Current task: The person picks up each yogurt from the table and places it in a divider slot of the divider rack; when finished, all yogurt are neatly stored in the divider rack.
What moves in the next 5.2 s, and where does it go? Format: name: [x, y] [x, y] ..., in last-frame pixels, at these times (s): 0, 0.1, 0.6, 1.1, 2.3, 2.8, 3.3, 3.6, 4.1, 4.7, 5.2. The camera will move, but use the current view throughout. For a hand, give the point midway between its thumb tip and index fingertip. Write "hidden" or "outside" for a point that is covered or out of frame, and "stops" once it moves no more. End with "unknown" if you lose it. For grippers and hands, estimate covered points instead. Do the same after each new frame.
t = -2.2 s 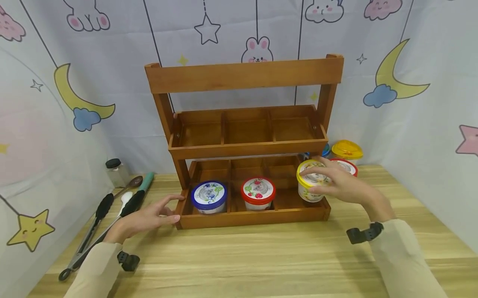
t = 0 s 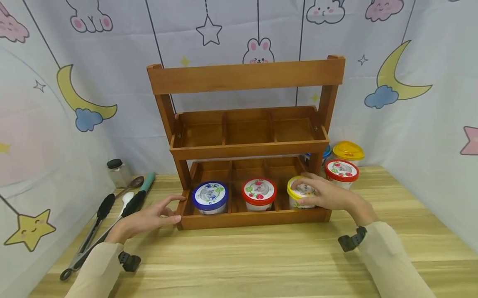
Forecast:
right hand: [290, 194] [290, 194] [290, 194] [293, 195] [318, 182] [327, 178] [331, 178] [333, 179] [333, 183] [331, 187] [331, 187]

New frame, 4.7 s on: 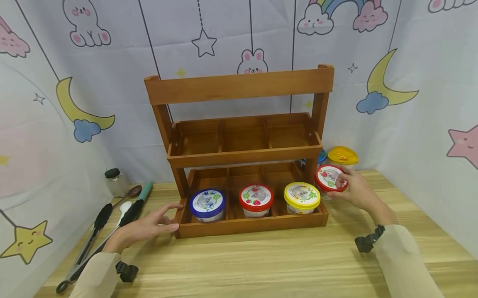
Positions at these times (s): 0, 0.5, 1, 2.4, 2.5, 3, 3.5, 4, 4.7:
strawberry yogurt cup with red-rimmed lid: [331, 181] [331, 182] [332, 181] [347, 170] [348, 168] [344, 168] [319, 162] [282, 150] [242, 133]
right hand: [326, 191] [327, 190] [326, 186] [335, 175] [336, 174] [335, 174] [315, 168] [282, 153] [242, 137]

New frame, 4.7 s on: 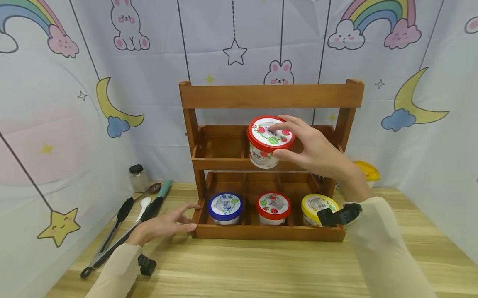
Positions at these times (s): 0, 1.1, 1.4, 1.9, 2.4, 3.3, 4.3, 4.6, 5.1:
strawberry yogurt cup with red-rimmed lid: [270, 141] [230, 134] [226, 136] [227, 140] stops
right hand: [267, 144] [226, 136] [221, 139] [221, 146] [219, 146] [221, 147] [234, 153] [236, 156] [248, 162]

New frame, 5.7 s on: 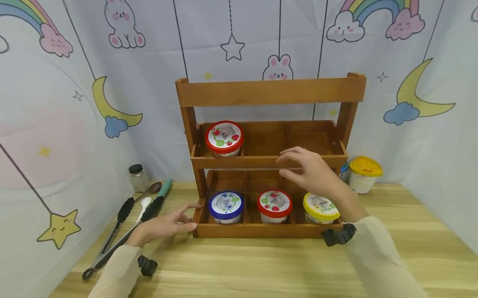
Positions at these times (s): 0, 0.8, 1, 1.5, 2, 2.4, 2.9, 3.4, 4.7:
right hand: [274, 169] [321, 163] [328, 162] [343, 155] [348, 156] [341, 161] [333, 168] [330, 171] [340, 176]

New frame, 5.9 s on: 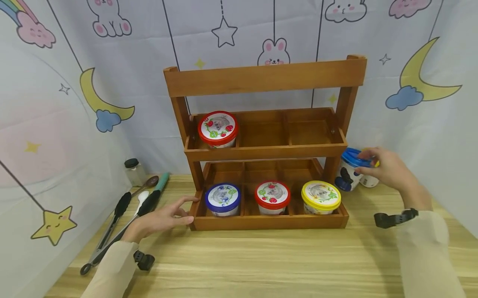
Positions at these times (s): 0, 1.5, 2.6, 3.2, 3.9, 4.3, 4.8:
yogurt cup with blue triangular lid: [352, 168] [374, 150] [329, 130] [301, 124] [279, 123] [273, 127] [269, 128]
right hand: [349, 164] [372, 152] [332, 146] [309, 140] [287, 134] [284, 137] [279, 140]

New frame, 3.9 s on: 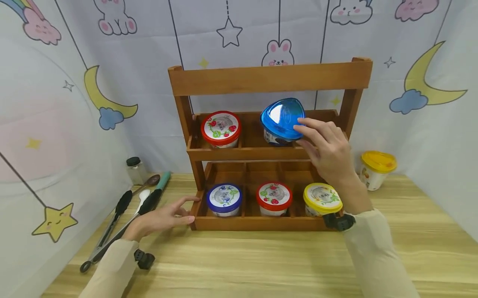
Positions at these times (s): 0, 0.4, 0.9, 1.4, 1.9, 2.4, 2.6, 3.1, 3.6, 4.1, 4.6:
yogurt cup with blue triangular lid: [283, 123] [277, 128] [273, 129] [267, 132] [265, 132] [260, 128] [269, 124] [277, 126] [278, 126] [273, 127] [274, 127]
right hand: [291, 135] [288, 138] [283, 141] [273, 148] [269, 147] [265, 140] [272, 133] [282, 129] [284, 130] [282, 130] [285, 132]

